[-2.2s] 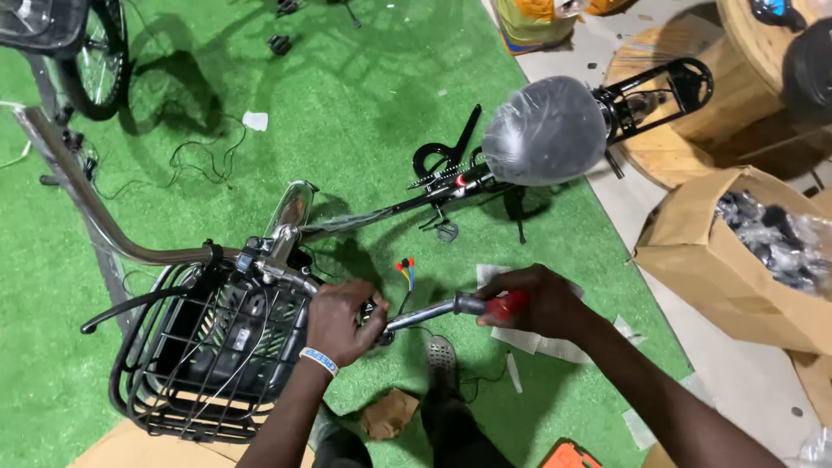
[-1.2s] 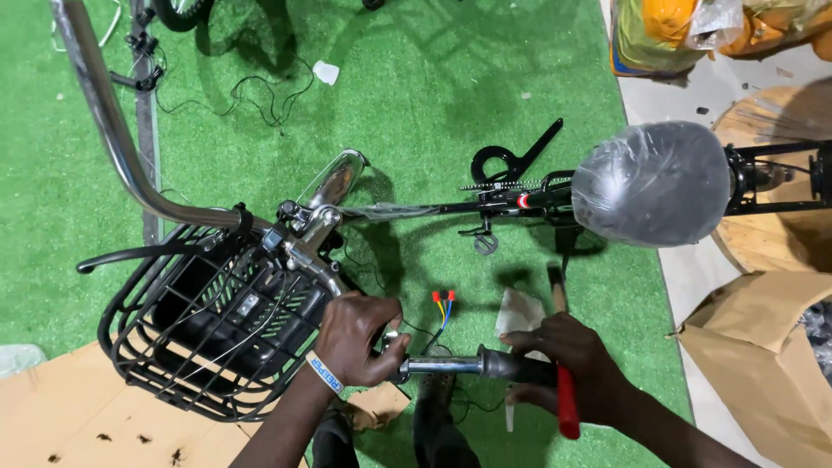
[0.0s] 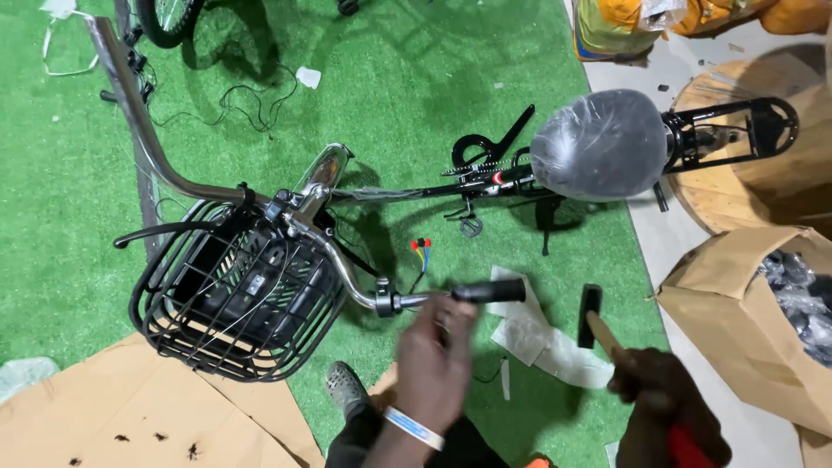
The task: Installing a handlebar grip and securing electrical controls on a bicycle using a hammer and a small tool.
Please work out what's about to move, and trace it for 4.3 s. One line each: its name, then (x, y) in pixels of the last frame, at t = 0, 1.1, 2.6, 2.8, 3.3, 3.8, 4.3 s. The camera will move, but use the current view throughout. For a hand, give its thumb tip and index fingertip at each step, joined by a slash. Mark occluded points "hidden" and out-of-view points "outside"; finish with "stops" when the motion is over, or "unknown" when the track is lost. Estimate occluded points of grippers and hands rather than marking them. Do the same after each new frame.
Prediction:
red-handled hammer: (630, 371) (596, 415) (626, 380) (552, 390) (609, 393) (561, 400) (500, 403)
left hand: (462, 306)/(469, 314) (337, 247)/(328, 261) (328, 254)/(340, 275) (330, 247)/(339, 269) (329, 248)/(337, 267) (328, 246)/(336, 267) (321, 245)/(332, 266)
right hand: (660, 394)/(621, 351) (556, 339)/(543, 350) (684, 337)/(646, 345) (534, 338)/(522, 340) (631, 327)/(617, 340) (590, 343)/(582, 368) (487, 332)/(480, 360)

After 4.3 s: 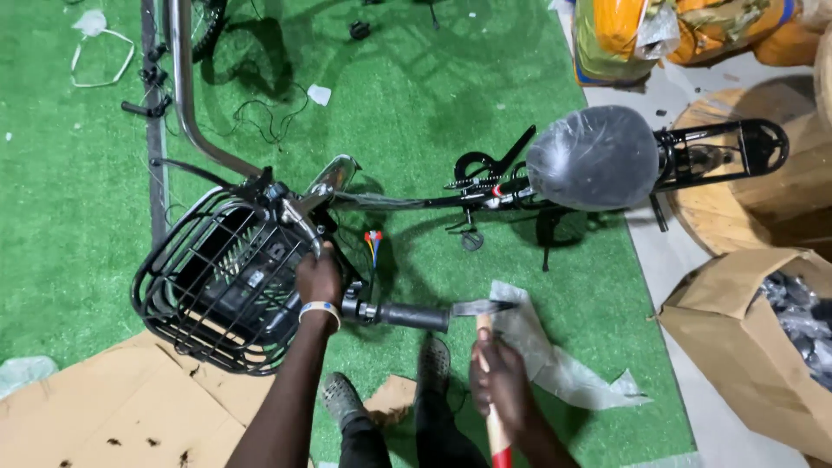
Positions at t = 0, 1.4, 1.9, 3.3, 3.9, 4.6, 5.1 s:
red-handled hammer: (491, 383) (489, 390) (473, 412) (399, 393) (412, 328) stops
left hand: (326, 243)/(335, 264) (329, 242)/(337, 263) (336, 241)/(336, 248) (297, 391)/(302, 383) (364, 403)/(368, 406) (362, 351)/(365, 354) (341, 314)/(336, 302)
right hand: (484, 332)/(476, 360) (493, 340)/(481, 364) (483, 345)/(466, 369) (384, 377)/(382, 387) unknown

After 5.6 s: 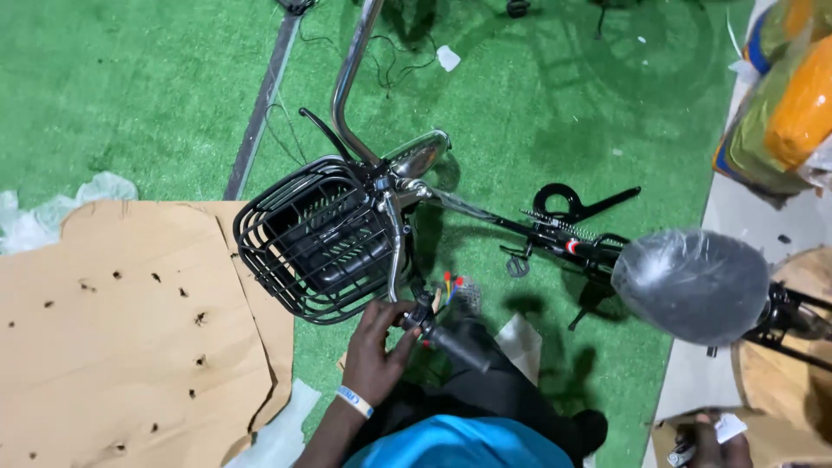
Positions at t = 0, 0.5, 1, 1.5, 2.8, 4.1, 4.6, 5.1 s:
folding hex key set: (682, 451) (446, 311) (447, 285) (443, 314) (497, 356) (506, 351) (455, 301) (451, 303)
left hand: (417, 333)/(415, 312) (425, 330)/(411, 320) (406, 334)/(399, 323) (410, 340)/(400, 332) (415, 332)/(414, 311) (390, 348)/(384, 322) (413, 327)/(411, 328) (422, 319)/(415, 328)
right hand: (689, 402)/(689, 402) (428, 321)/(437, 300) (438, 306)/(439, 283) (425, 320)/(435, 293) (478, 353)/(488, 349) (488, 349)/(488, 348) (433, 310)/(436, 312) (438, 314)/(430, 307)

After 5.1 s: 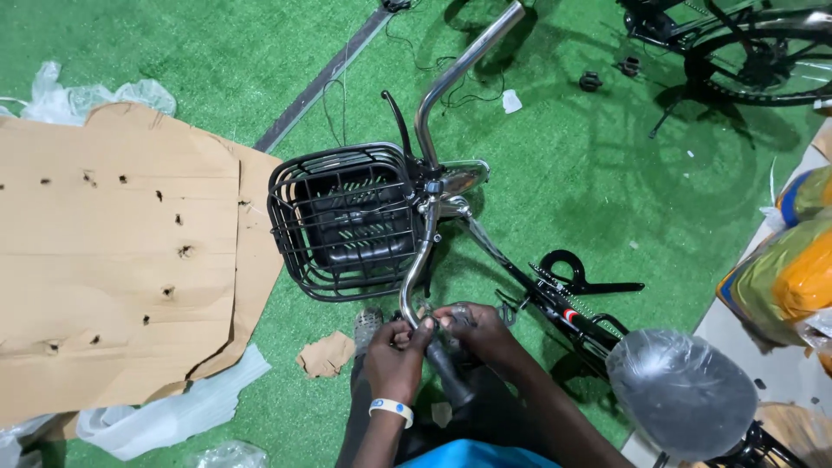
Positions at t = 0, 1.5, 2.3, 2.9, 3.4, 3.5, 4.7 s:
folding hex key set: (458, 319) (487, 373) (474, 372) (521, 355) (505, 364) (495, 377) outside
left hand: (428, 323)/(415, 330) (422, 316)/(424, 322) (422, 320)/(428, 323) (402, 327)/(406, 320) (394, 337)/(399, 319) (403, 331)/(410, 318) outside
right hand: (443, 324)/(435, 315) (468, 370)/(473, 360) (460, 379)/(462, 367) (508, 361)/(508, 350) (490, 368)/(493, 370) (481, 377)/(483, 374) outside

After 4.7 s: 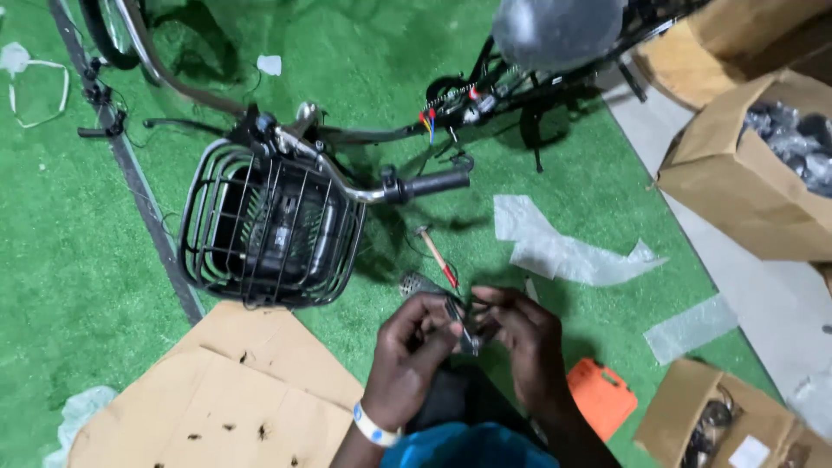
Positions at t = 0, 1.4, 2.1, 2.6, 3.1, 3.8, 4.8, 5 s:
folding hex key set: (463, 325) (337, 351) (386, 286) (394, 264) (398, 234) (394, 225) stops
left hand: (462, 325)/(455, 319) (326, 316)/(329, 318) (384, 274)/(388, 260) (400, 188)/(407, 179) (399, 193)/(402, 182) (389, 203)/(402, 180) (376, 208)/(393, 185) (378, 208)/(392, 185)
right hand: (497, 308)/(476, 292) (324, 350)/(338, 331) (385, 285)/(394, 260) (393, 255)/(382, 246) (396, 225)/(387, 230) (393, 222)/(384, 226) stops

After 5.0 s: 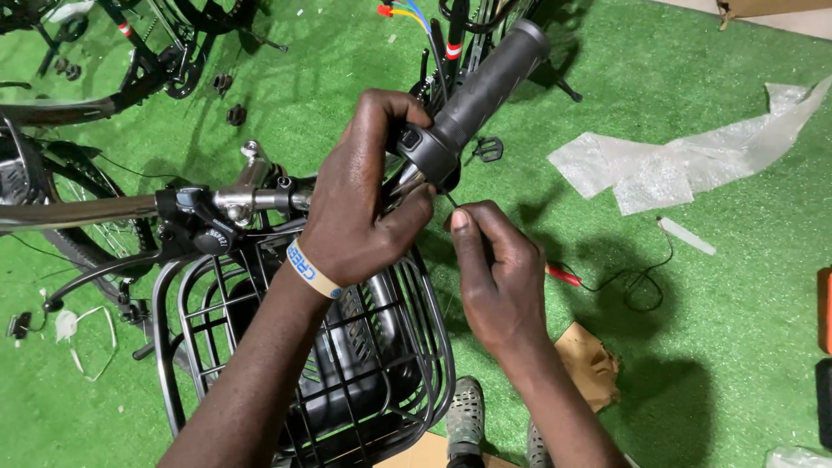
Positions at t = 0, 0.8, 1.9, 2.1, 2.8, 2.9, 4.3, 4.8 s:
folding hex key set: (462, 213) (470, 212) (467, 211) (470, 207) (588, 314) (591, 320) (510, 299) (469, 264)
left hand: (422, 198)/(419, 131) (420, 191)/(421, 127) (423, 188)/(423, 125) (424, 187)/(421, 126) (586, 324)/(572, 317) (589, 326)/(582, 314) (456, 263)/(469, 249) (409, 134)/(427, 120)
right hand: (460, 219)/(454, 243) (467, 215)/(457, 232) (465, 213)/(452, 235) (468, 208)/(458, 222) (667, 267)/(649, 317) (671, 275)/(647, 320) (511, 255)/(506, 271) (474, 206)/(473, 222)

